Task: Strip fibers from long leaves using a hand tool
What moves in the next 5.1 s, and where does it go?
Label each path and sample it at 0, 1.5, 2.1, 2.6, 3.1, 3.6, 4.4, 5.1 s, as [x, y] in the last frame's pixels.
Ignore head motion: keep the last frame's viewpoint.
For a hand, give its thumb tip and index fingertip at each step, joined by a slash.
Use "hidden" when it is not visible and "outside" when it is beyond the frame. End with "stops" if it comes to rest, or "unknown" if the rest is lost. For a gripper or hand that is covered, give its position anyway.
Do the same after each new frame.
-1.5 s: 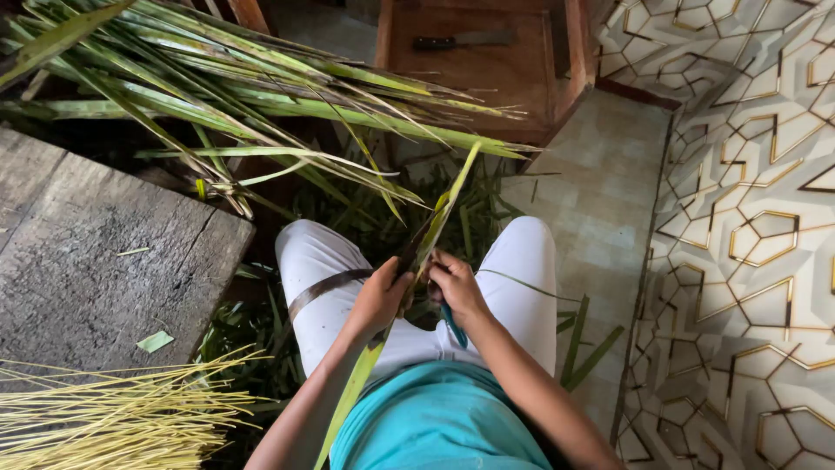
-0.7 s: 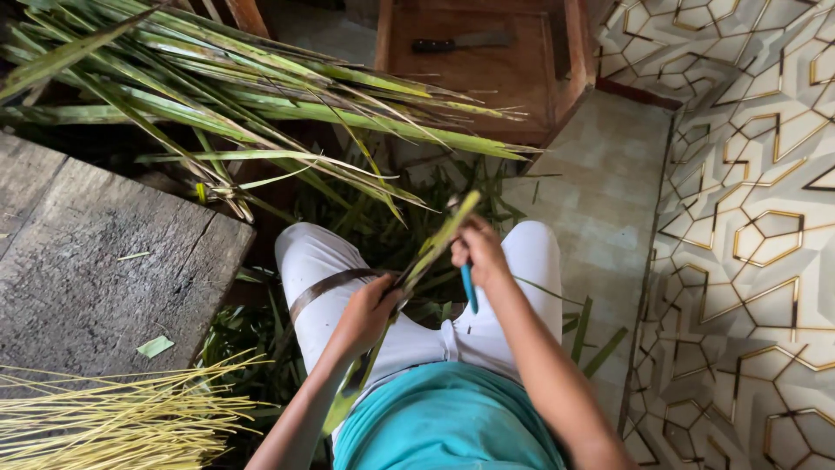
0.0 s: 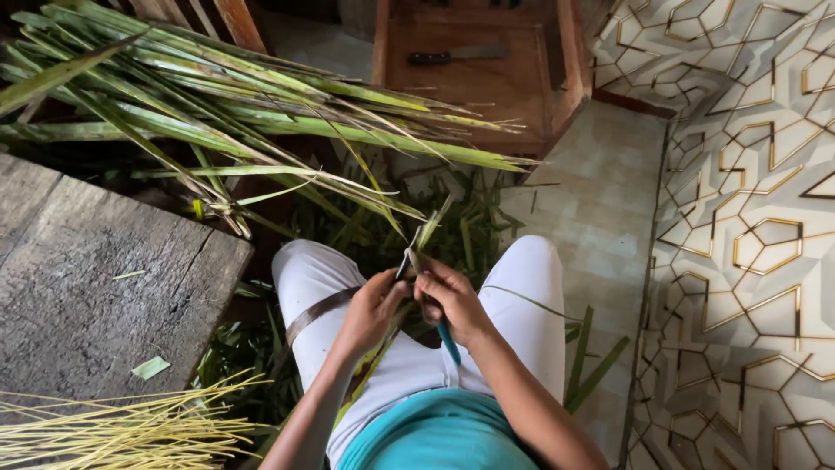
blue-handled knife: [434, 308] [437, 322] [441, 315] [433, 320] [436, 323] [438, 326] [468, 276] [436, 316]
long green palm leaf with yellow midrib: [397, 294] [407, 284] [400, 285] [405, 285] [408, 284] [398, 291] [387, 324] [389, 287]
left hand: [410, 288]/[409, 273] [414, 286]/[411, 298] [399, 281]/[406, 291] [405, 289]/[409, 290] [404, 293]/[409, 295] [396, 301]/[399, 302] [370, 360]/[378, 348] [391, 298]/[397, 291]
right hand: [419, 278]/[413, 258] [417, 293]/[417, 298] [426, 287]/[421, 289] [415, 291]/[406, 277] [419, 289]/[411, 272] [416, 293]/[408, 284] [460, 234]/[450, 216] [416, 296]/[413, 261]

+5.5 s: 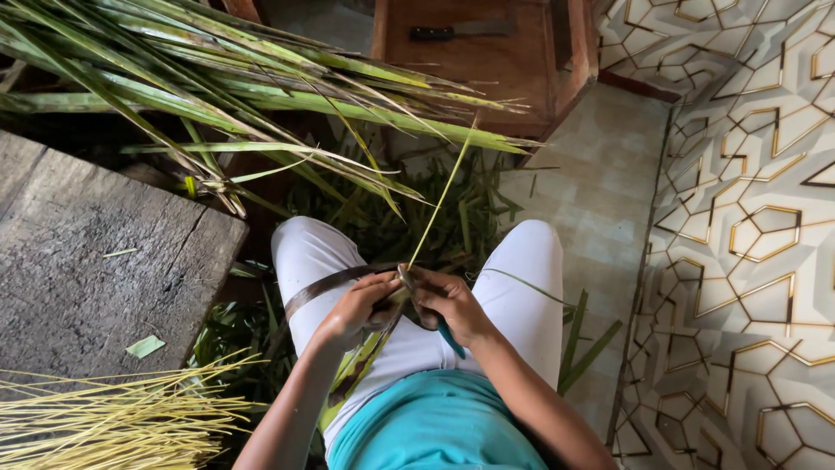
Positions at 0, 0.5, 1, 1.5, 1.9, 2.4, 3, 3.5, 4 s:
blue-handled knife: [432, 313] [450, 291] [452, 290] [474, 259] [491, 251] [434, 326] [458, 295] [485, 257] [442, 324]
long green palm leaf with yellow midrib: [403, 275] [393, 290] [392, 292] [372, 314] [364, 304] [394, 270] [391, 298] [382, 318] [387, 298]
left hand: [398, 279]/[397, 292] [382, 291]/[384, 301] [382, 289]/[379, 311] [357, 319]/[352, 341] [352, 311]/[364, 319] [386, 291]/[389, 266] [383, 321]/[386, 293] [362, 350]/[366, 322] [382, 313]/[387, 327]
right hand: [416, 296]/[407, 269] [434, 263]/[424, 235] [440, 258]/[429, 229] [472, 221]/[464, 195] [483, 216]/[482, 185] [414, 304]/[404, 268] [441, 262]/[427, 233] [477, 217]/[469, 188] [417, 306]/[409, 261]

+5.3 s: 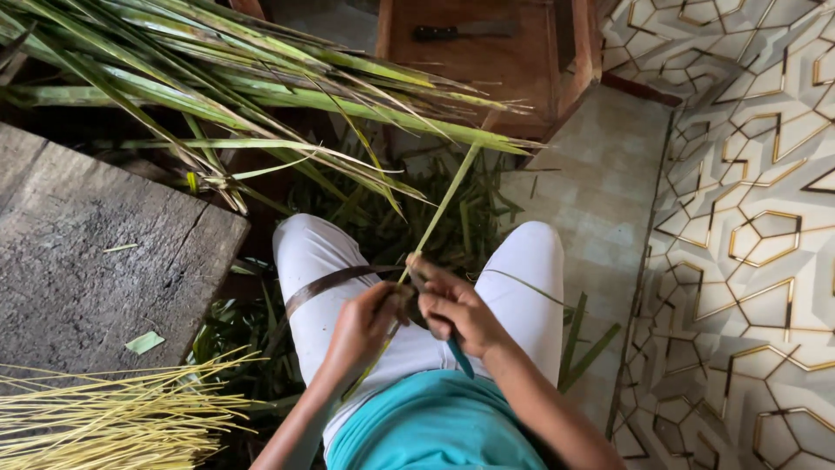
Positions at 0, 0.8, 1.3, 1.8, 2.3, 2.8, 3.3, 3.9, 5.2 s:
blue-handled knife: [444, 326] [449, 329] [446, 322] [473, 260] [445, 316] [473, 278] [455, 308] [442, 329] [469, 298]
long green palm leaf with yellow midrib: [399, 283] [399, 282] [412, 279] [389, 299] [411, 266] [400, 290] [417, 289] stops
left hand: [402, 305]/[409, 297] [391, 299]/[399, 279] [406, 298]/[411, 281] [376, 323]/[375, 299] [399, 287]/[404, 265] [397, 306]/[403, 314] [406, 306]/[412, 330] [397, 305]/[402, 336] [399, 330]/[402, 355]
right hand: [425, 299]/[416, 258] [435, 294]/[423, 277] [431, 289]/[424, 264] [471, 218]/[463, 196] [428, 277]/[419, 251] [461, 241]/[451, 216] [440, 281]/[430, 259] [422, 317]/[405, 287] [455, 269]/[440, 251]

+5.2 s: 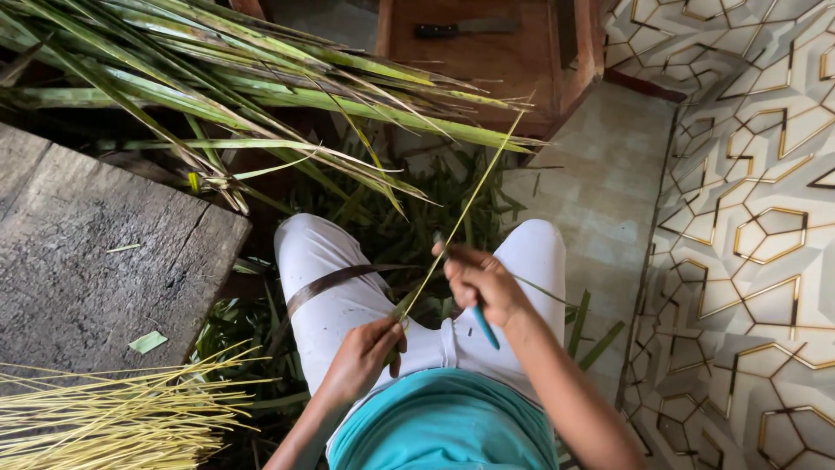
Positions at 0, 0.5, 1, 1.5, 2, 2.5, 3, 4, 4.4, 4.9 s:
blue-handled knife: [468, 296] [441, 338] [481, 276] [470, 293] [470, 301] [450, 323] [449, 322] [450, 313] [426, 334] [434, 331]
long green palm leaf with yellow midrib: [416, 294] [410, 289] [389, 297] [399, 296] [409, 295] [412, 289] [415, 292] [410, 270] [413, 263] [418, 266]
left hand: [398, 329]/[401, 354] [393, 321]/[392, 314] [371, 333]/[369, 334] [385, 326]/[385, 328] [379, 330]/[380, 328] [389, 329]/[391, 328] [405, 309]/[411, 292] [392, 328]/[391, 341] [399, 306]/[401, 306] [394, 298]/[397, 316]
right hand: [454, 267]/[439, 250] [417, 322]/[401, 294] [464, 259]/[461, 226] [450, 278]/[442, 243] [457, 265]/[444, 249] [436, 297]/[422, 273] [424, 288]/[420, 278] [442, 277]/[432, 252] [406, 313]/[412, 312] [408, 314]/[411, 315]

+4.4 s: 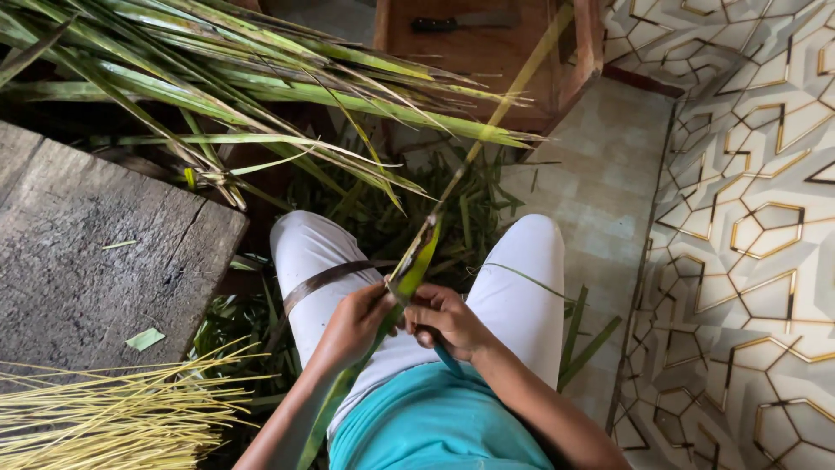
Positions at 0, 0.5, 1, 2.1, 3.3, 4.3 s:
blue-handled knife: [427, 332] [434, 328] [441, 321] [429, 320] [455, 313] [474, 296]
long green palm leaf with yellow midrib: [414, 260] [419, 263] [422, 259] [409, 263] [421, 275] [426, 283]
left hand: [399, 303]/[401, 303] [394, 295]/[397, 313] [407, 293]/[410, 300] [402, 295]/[396, 300] [393, 319]/[397, 303] [391, 329]/[411, 330]
right hand: [406, 310]/[412, 310] [408, 312]/[411, 312] [419, 294]/[422, 297] [406, 295]/[399, 276] [436, 287]/[424, 264] [462, 259]/[446, 239]

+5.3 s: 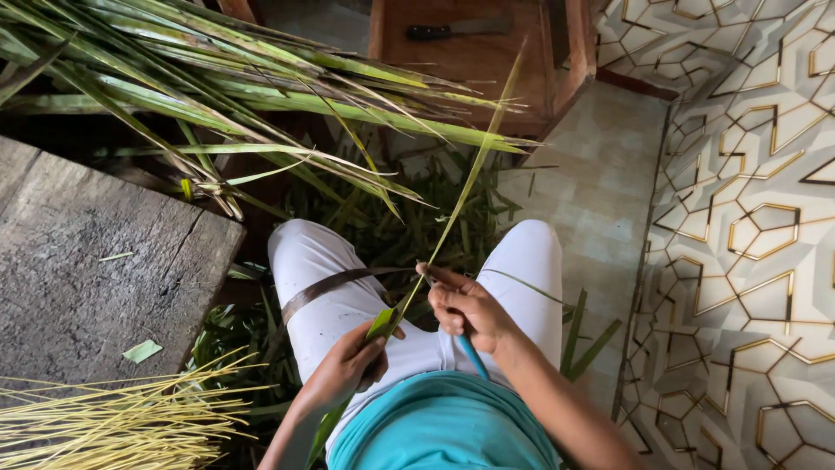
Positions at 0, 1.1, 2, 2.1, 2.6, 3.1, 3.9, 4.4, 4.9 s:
blue-handled knife: [455, 326] [462, 312] [446, 337] [446, 337] [464, 299] [439, 325] [441, 340] [461, 314] [490, 278]
long green palm leaf with yellow midrib: [417, 287] [423, 260] [440, 259] [440, 259] [429, 267] [415, 269] [421, 271] [428, 259] [436, 264]
left hand: [381, 339]/[402, 336] [397, 320]/[403, 325] [400, 301]/[398, 324] [402, 302]/[403, 325] [400, 306]/[408, 321] [402, 297]/[406, 294] [399, 307]/[399, 334] [394, 314]/[407, 334] [394, 335]/[405, 356]
right hand: [439, 295]/[421, 268] [456, 276]/[436, 245] [419, 316]/[418, 311] [420, 314]/[418, 308] [449, 267]/[441, 250] [419, 301]/[410, 276] [422, 315]/[410, 289] [446, 286]/[425, 261] [481, 241]/[467, 215]

